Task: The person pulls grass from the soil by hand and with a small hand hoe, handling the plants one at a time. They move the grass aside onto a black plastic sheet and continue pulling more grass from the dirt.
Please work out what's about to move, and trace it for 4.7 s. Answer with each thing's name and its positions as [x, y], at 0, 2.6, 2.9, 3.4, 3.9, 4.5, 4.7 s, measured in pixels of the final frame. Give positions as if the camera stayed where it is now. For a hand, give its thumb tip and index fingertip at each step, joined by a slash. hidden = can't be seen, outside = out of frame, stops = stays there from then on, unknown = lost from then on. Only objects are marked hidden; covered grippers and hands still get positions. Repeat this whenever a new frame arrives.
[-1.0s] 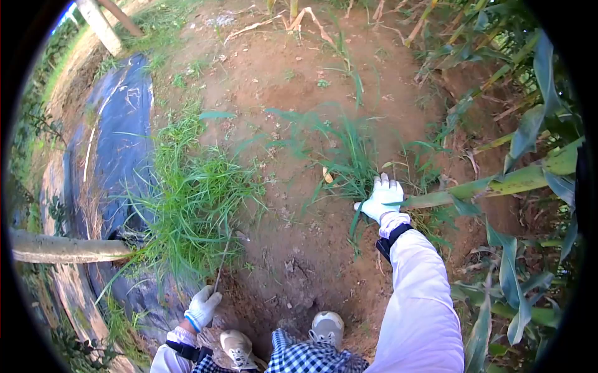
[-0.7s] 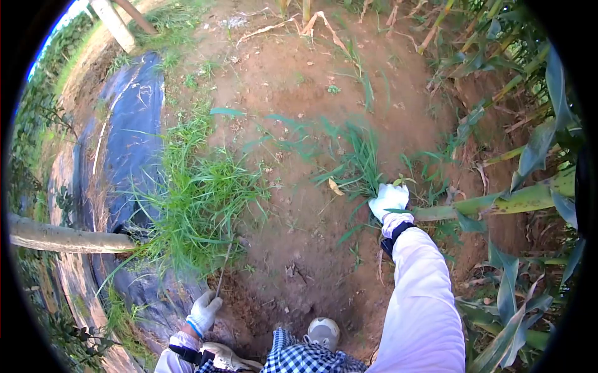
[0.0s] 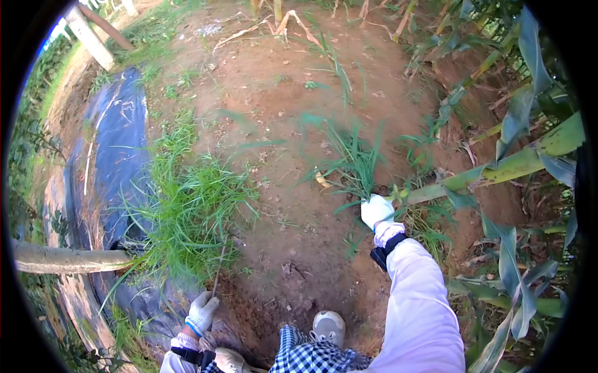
small hand hoe: [220, 269] hidden [216, 297] [206, 306] [301, 235] [322, 212] [320, 202]
large broad-bladed grass clump: [357, 166] hidden [150, 209] [134, 339] stops

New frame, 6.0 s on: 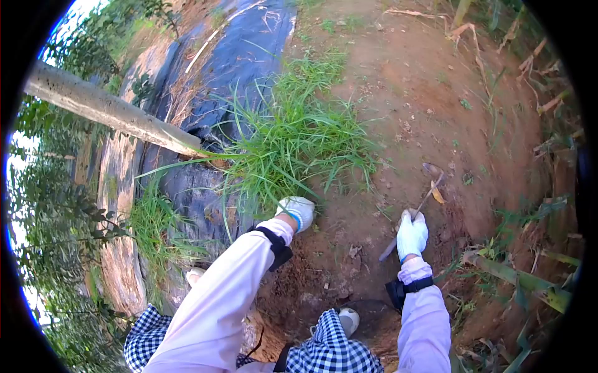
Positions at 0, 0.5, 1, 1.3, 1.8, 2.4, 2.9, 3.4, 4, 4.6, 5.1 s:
small hand hoe: [420, 207] [419, 207] [420, 218] [425, 218] [424, 220] [423, 219] [425, 217] [446, 211] [511, 220] [440, 191] [439, 187]
handful of thin grass: hidden hidden hidden hidden hidden hidden hidden hidden [413, 232] [379, 189] [386, 171]
left hand: [313, 214]/[307, 211] [297, 209]/[295, 202] [326, 208]/[316, 205] [300, 206]/[291, 201] [301, 206]/[301, 208] [305, 203]/[300, 204] [343, 246]/[323, 240] [376, 233]/[377, 228] [408, 238]/[406, 227] [368, 192]/[369, 188] [381, 177]/[378, 169]
right hand: [406, 211]/[407, 213] [401, 215]/[407, 213] [395, 246]/[389, 252] [407, 240]/[402, 248] [406, 240]/[401, 249] [406, 240]/[400, 248] [405, 238]/[401, 248] [431, 235]/[422, 241] [504, 271]/[483, 248] [424, 216]/[428, 223] [421, 213]/[425, 223]

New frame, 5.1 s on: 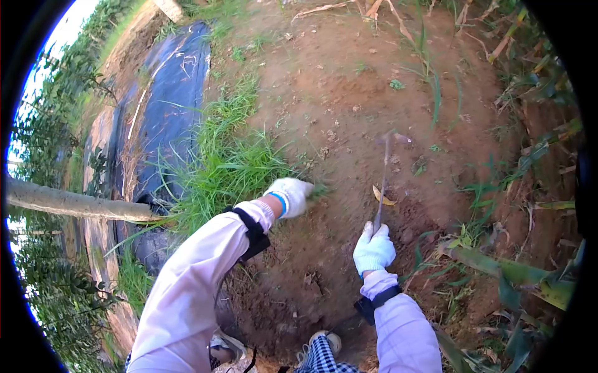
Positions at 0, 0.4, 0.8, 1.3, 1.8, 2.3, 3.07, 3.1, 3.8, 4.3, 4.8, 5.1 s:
small hand hoe: [383, 189] [383, 188] [382, 190] [383, 189] [382, 188] [380, 189] [305, 238] [310, 245] [298, 214] [285, 224] [313, 202] [279, 186]
handful of thin grass: [316, 192] [331, 173] [295, 199] [280, 201] [279, 205] [288, 181] [288, 207] [289, 216] [278, 192] [274, 200] [289, 189] [271, 174]
left hand: [311, 201]/[307, 192] [321, 176]/[319, 170] [305, 219]/[287, 209] [284, 222]/[268, 209] [287, 221]/[272, 214] [272, 186]/[274, 179] [274, 214]/[274, 211] [274, 217]/[274, 212] [261, 190]/[260, 184] [255, 202]/[255, 200] [272, 177]/[270, 171] [259, 167]/[258, 164]
right hand: [368, 224]/[378, 231] [368, 223]/[377, 231] [369, 224]/[378, 231] [369, 224]/[378, 230] [369, 224]/[378, 230] [363, 230]/[371, 233] [308, 278]/[319, 280] [313, 281]/[324, 283] [302, 252]/[312, 260] [293, 264]/[303, 270] [311, 240]/[319, 248] [283, 222]/[296, 232]

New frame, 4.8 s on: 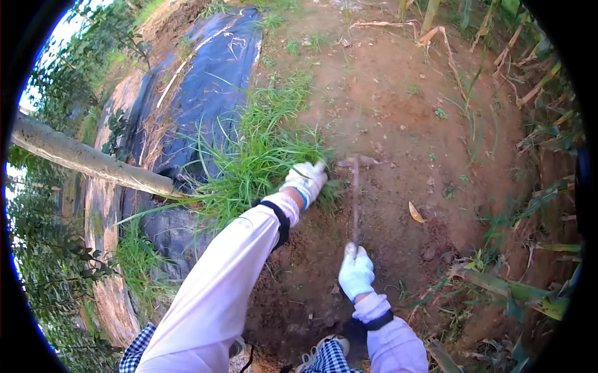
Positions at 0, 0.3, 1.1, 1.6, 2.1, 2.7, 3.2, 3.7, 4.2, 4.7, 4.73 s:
small hand hoe: [356, 207] [325, 186] [346, 217] [352, 178] [342, 201] [348, 210] [341, 219] [297, 244] [326, 257] [320, 237] [313, 235]
handful of thin grass: [327, 191] [309, 173] [336, 209] [329, 171] [323, 176] [355, 235] [149, 90] [157, 107] stops
grass tuft with soil-covered roots: hidden hidden hidden hidden hidden hidden [244, 218] [248, 209] [267, 205] [252, 196] [247, 193]
left hand: [319, 176]/[316, 169] [305, 163]/[303, 160] [321, 212]/[320, 204] [317, 156]/[322, 143] [306, 163]/[305, 161] [327, 235]/[335, 229] [159, 112]/[137, 110] [275, 226]/[269, 217] [278, 219]/[276, 215] [271, 211]/[269, 204] [265, 210]/[261, 201]
right hand: [351, 244]/[352, 253] [325, 222]/[331, 234] [343, 250]/[342, 261] [349, 214]/[352, 226] [342, 235]/[343, 246] [342, 261]/[348, 265] [337, 261]/[339, 268] [306, 280]/[316, 285] [327, 298]/[332, 302] [321, 276]/[326, 281] [316, 274]/[321, 279]

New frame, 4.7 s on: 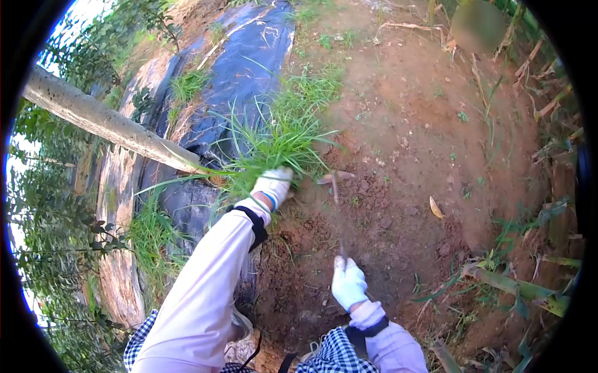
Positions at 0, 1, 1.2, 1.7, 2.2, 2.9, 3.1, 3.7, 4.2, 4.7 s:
small hand hoe: [338, 219] [302, 219] [303, 215] [342, 212] [358, 205] [307, 239] [355, 216] [352, 224] [332, 221] [344, 221]
grass tuft with soil-covered roots: [276, 173] [269, 185] [269, 186] [312, 187] [294, 247] [286, 226] [289, 174] [349, 220] [176, 119] [176, 119]
left hand: [291, 192]/[288, 183] [282, 195]/[278, 194] [285, 202]/[279, 201] [321, 197]/[316, 191] [319, 267]/[307, 264] [273, 227]/[271, 221] [282, 191]/[280, 189] [321, 227]/[325, 219] [252, 195]/[251, 178] [270, 216]/[265, 207]
right hand: [338, 257]/[341, 264] [308, 247]/[318, 256] [315, 256]/[323, 264] [344, 243]/[350, 253] [356, 244]/[359, 253] [324, 272]/[332, 278] [351, 259]/[356, 265] [355, 260]/[357, 268] [337, 260]/[344, 267] [346, 262]/[353, 268]

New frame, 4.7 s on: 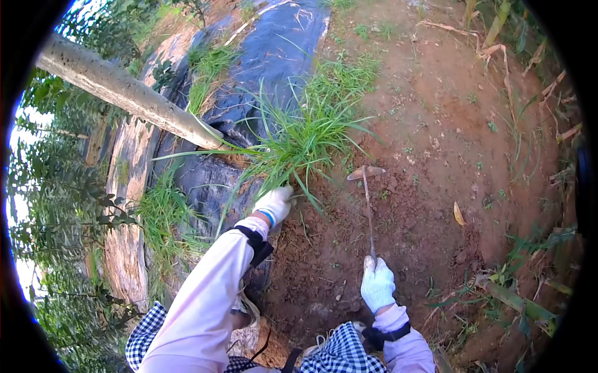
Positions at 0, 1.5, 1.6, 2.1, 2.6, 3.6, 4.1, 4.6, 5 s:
small hand hoe: [370, 216] [372, 187] [375, 184] [371, 177] [384, 180] [382, 208] [366, 203] [359, 190] [331, 170]
long-bladed grass bunch: [294, 149] [294, 149] [294, 149] [294, 149] [294, 149] [294, 149] [294, 149] [303, 141] [278, 138]
left hand: [294, 203]/[289, 193] [331, 173]/[341, 168] [332, 161]/[344, 149] [322, 149]/[318, 150] [364, 185]/[364, 180] [343, 195]/[342, 187] [351, 172]/[345, 166] [345, 176]/[338, 172] [294, 147]/[292, 146]
right hand: [369, 259]/[373, 266] [366, 229]/[369, 239] [368, 226]/[371, 236] [368, 216]/[372, 228] [378, 219]/[381, 231] [375, 251]/[378, 260] [364, 243]/[367, 253] [358, 231]/[362, 242] [334, 204]/[340, 216]

